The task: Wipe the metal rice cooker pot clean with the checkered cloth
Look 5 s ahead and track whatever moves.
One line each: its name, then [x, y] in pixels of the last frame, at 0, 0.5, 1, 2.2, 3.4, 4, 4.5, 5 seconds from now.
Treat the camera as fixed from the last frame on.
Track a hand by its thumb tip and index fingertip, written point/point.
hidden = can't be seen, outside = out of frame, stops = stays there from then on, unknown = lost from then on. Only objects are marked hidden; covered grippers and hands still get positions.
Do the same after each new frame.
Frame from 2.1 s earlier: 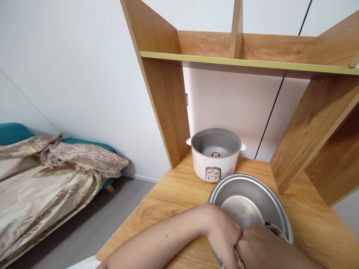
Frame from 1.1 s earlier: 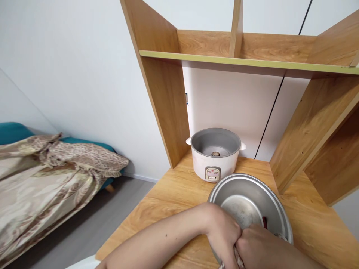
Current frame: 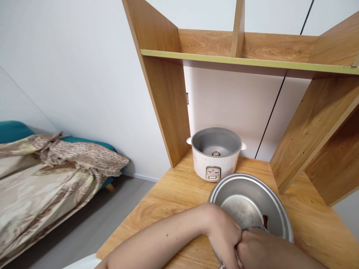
checkered cloth: [252, 235] [252, 237] [252, 239] [254, 243] [241, 260] [262, 242] stops

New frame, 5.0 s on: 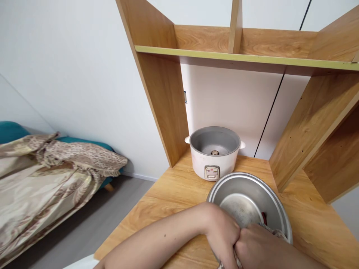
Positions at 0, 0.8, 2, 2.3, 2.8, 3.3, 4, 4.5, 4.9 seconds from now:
checkered cloth: [261, 239] [254, 234] [258, 240] [254, 234] [260, 240] [254, 234] [261, 241] stops
right hand: outside outside outside outside/[226, 267] outside outside/[227, 267] outside outside outside

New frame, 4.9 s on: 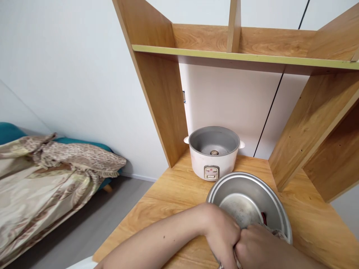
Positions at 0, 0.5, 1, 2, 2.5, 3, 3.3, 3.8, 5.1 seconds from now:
checkered cloth: [260, 239] [256, 235] [253, 232] [261, 236] [261, 238] [255, 233] [255, 233] [263, 239] [256, 238]
right hand: outside outside outside outside outside outside/[230, 268] outside outside outside

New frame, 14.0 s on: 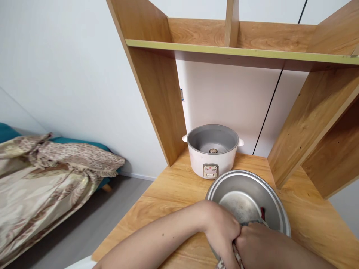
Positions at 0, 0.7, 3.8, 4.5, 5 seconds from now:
checkered cloth: [255, 230] [261, 235] [261, 233] [256, 229] [255, 229]
right hand: outside/[228, 264] outside/[232, 265] [233, 262]/[239, 263] [234, 263]/[239, 261] [234, 268]/[233, 263]

